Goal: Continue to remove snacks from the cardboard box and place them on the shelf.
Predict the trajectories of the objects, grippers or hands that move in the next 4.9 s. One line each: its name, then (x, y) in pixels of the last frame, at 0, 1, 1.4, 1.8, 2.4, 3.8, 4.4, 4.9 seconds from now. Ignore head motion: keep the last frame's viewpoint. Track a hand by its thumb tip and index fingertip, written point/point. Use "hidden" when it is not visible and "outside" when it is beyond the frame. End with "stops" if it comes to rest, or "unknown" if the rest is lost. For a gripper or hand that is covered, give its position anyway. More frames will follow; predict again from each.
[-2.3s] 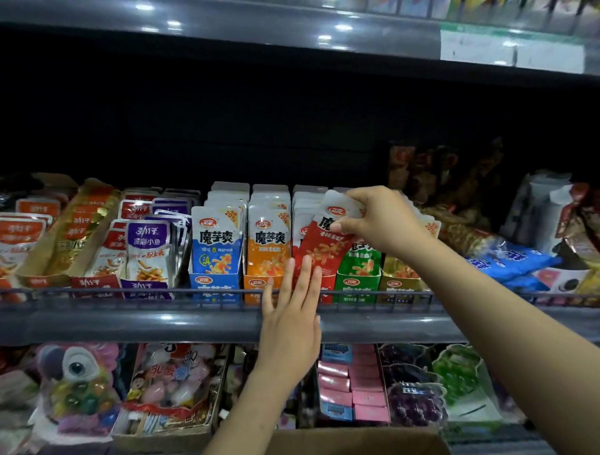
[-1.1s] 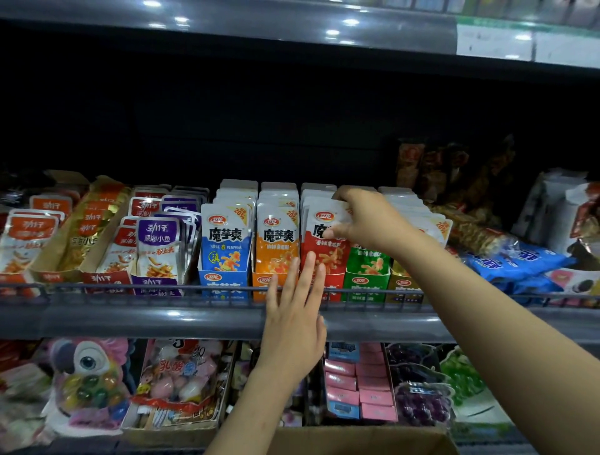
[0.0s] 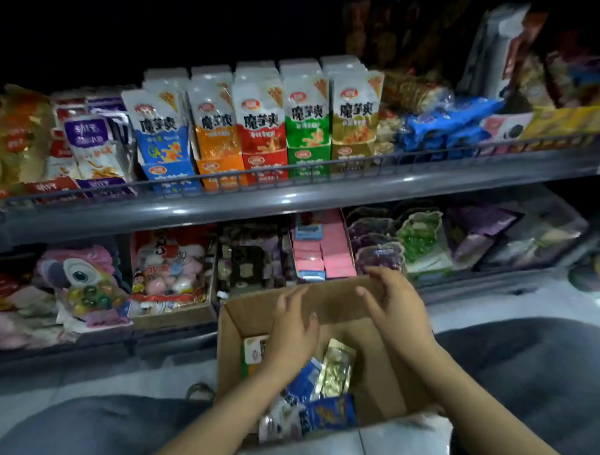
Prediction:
gold konjac snack packets: (335, 369) (335, 369) (348, 370) (349, 341) (358, 304) (336, 330) (336, 327) (332, 315)
blue konjac snack packets: (309, 413) (309, 413) (325, 410) (339, 382) (329, 371) (292, 330) (309, 333) (302, 326)
left hand: (315, 310)/(308, 281) (356, 400)/(333, 356) (338, 394)/(329, 379) (344, 366)/(340, 357) (354, 348)/(345, 329) (313, 297)/(320, 299) (328, 294)/(335, 293) (323, 293)/(329, 289)
right hand: (359, 290)/(365, 269) (400, 352)/(420, 324) (403, 353)/(421, 324) (401, 351)/(420, 324) (369, 315)/(362, 306) (356, 292)/(343, 297) (353, 285)/(327, 286) (328, 300)/(337, 274)

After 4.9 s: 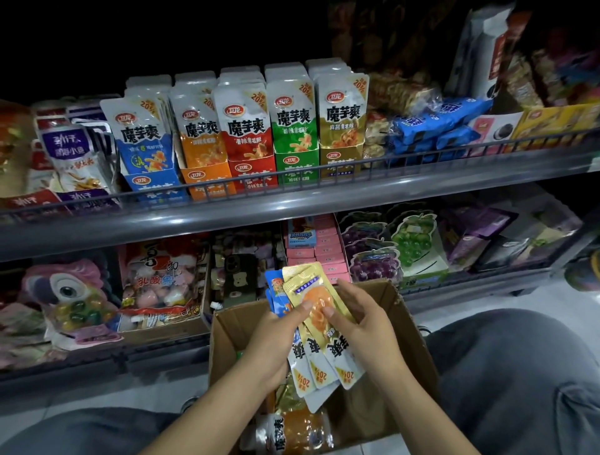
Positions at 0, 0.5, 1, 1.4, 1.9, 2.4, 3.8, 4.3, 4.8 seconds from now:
gold konjac snack packets: (325, 324) (334, 301) (331, 221) (348, 170) (358, 103) (335, 100) (342, 114) stops
blue konjac snack packets: (292, 338) (282, 295) (291, 254) (308, 214) (313, 197) (304, 205) (305, 211) (303, 198) (296, 188)
left hand: (314, 302)/(320, 297) (301, 268)/(304, 266) (304, 225)/(301, 224) (320, 189)/(321, 185) (321, 174)/(326, 168) (311, 181)/(318, 175) (313, 189)/(315, 180) (305, 174)/(317, 168) (283, 164)/(297, 159)
right hand: (319, 309)/(329, 281) (331, 282)/(322, 264) (356, 210)/(376, 213) (346, 179)/(350, 175) (360, 106)/(365, 94) (342, 114)/(349, 102) (343, 113)/(352, 113) (349, 125)/(369, 108) (304, 191)/(301, 187)

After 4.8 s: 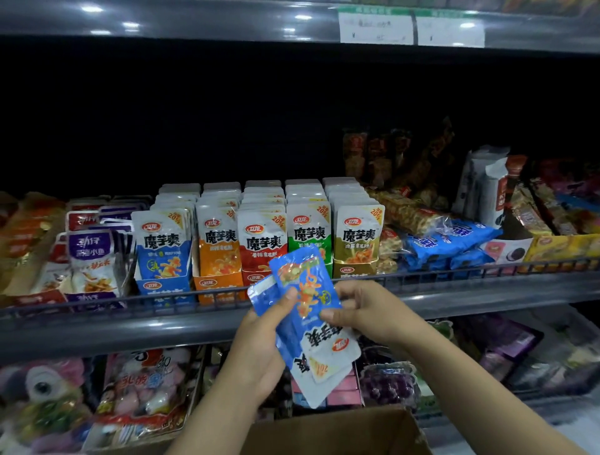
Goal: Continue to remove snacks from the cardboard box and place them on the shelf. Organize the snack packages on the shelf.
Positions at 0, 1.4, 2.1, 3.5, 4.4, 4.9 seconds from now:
blue konjac snack packets: (309, 319) (266, 336) (176, 242) (158, 241) stops
left hand: (298, 293)/(312, 283) (241, 316)/(235, 307) (143, 276)/(132, 263) outside/(265, 408) outside outside
right hand: (317, 316)/(315, 312) (271, 325)/(277, 308) (169, 245)/(175, 232) (311, 450)/(315, 417) outside outside

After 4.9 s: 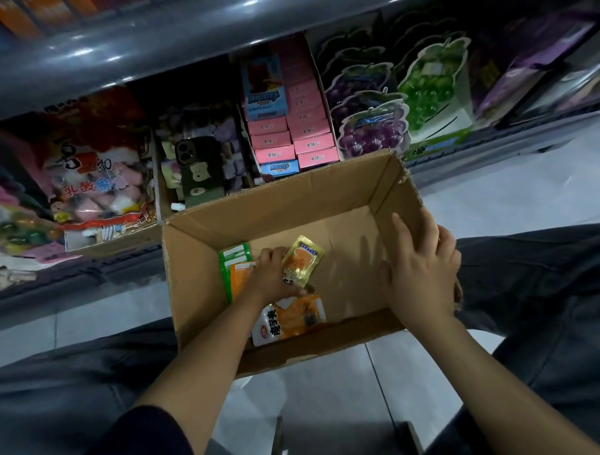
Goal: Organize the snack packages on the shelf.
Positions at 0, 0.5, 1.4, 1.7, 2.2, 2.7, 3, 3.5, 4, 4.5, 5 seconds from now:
gold konjac snack packets: (298, 265) (307, 286) (315, 267) (319, 207) (326, 215) (298, 234) (283, 235) (266, 243) (285, 180) (318, 92) outside
orange konjac snack packet: (288, 319) (288, 319) (294, 298) (308, 265) (297, 284) (319, 327) (329, 319) (314, 325) (295, 275) (203, 148) (154, 51)
left hand: (305, 291)/(286, 248) (295, 302)/(299, 273) (296, 285)/(291, 273) (308, 239)/(302, 225) (265, 228)/(307, 245) (256, 233)/(257, 210) (246, 225)/(245, 207) (258, 211)/(258, 187) (268, 198)/(303, 192) (217, 100)/(235, 95) outside
right hand: (390, 259)/(401, 219) (390, 259)/(401, 219) (390, 262)/(404, 220) (363, 238)/(387, 214) (318, 244)/(316, 226) (306, 263)/(299, 244) (309, 252)/(298, 227) (282, 246)/(276, 201) (288, 195)/(302, 143) (325, 117)/(312, 36) outside

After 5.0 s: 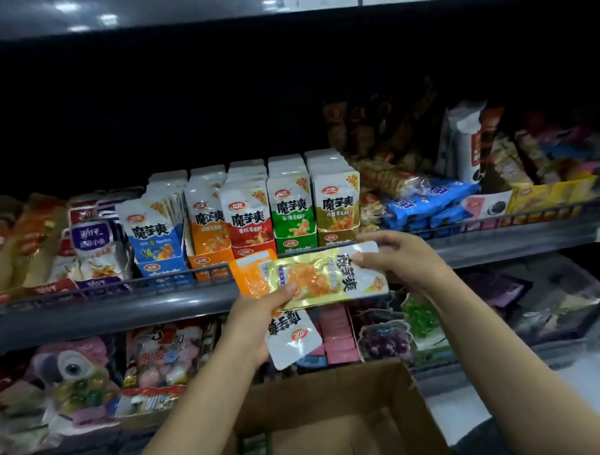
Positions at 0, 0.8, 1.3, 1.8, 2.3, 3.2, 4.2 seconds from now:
gold konjac snack packets: (327, 276) (351, 196) (329, 191) (320, 195) (336, 189) (337, 201) (337, 201)
orange konjac snack packet: (276, 313) (298, 246) (304, 246) (303, 244) (304, 240) (300, 282) (213, 248)
left hand: (299, 287)/(293, 280) (315, 231)/(309, 231) (320, 224)/(316, 227) (316, 222)/(316, 227) (320, 221)/(316, 226) (303, 244)/(302, 246) (198, 270)/(180, 238)
right hand: (348, 261)/(349, 239) (344, 201)/(355, 203) (327, 199)/(337, 190) (338, 209)/(334, 209) (334, 206)/(343, 200) (333, 225)/(338, 234) (219, 224)/(230, 170)

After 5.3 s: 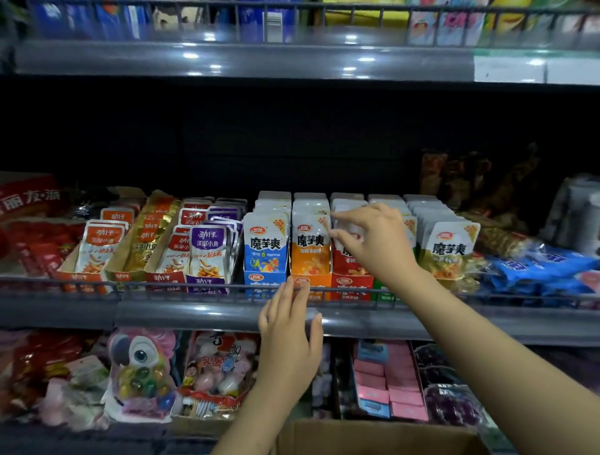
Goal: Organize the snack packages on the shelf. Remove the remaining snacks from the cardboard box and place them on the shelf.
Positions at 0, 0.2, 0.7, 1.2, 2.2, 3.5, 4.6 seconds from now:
orange konjac snack packet: hidden outside outside outside outside outside (412, 418)
green konjac snack packets: hidden outside outside outside outside (404, 427) (424, 368)
left hand: (320, 308)/(306, 272) (347, 369)/(346, 345) outside outside outside (378, 387)/(403, 418) (404, 388)/(399, 370)
right hand: (328, 228)/(332, 209) (362, 302)/(360, 285) outside outside outside (424, 446)/(411, 414) (425, 365)/(428, 335)

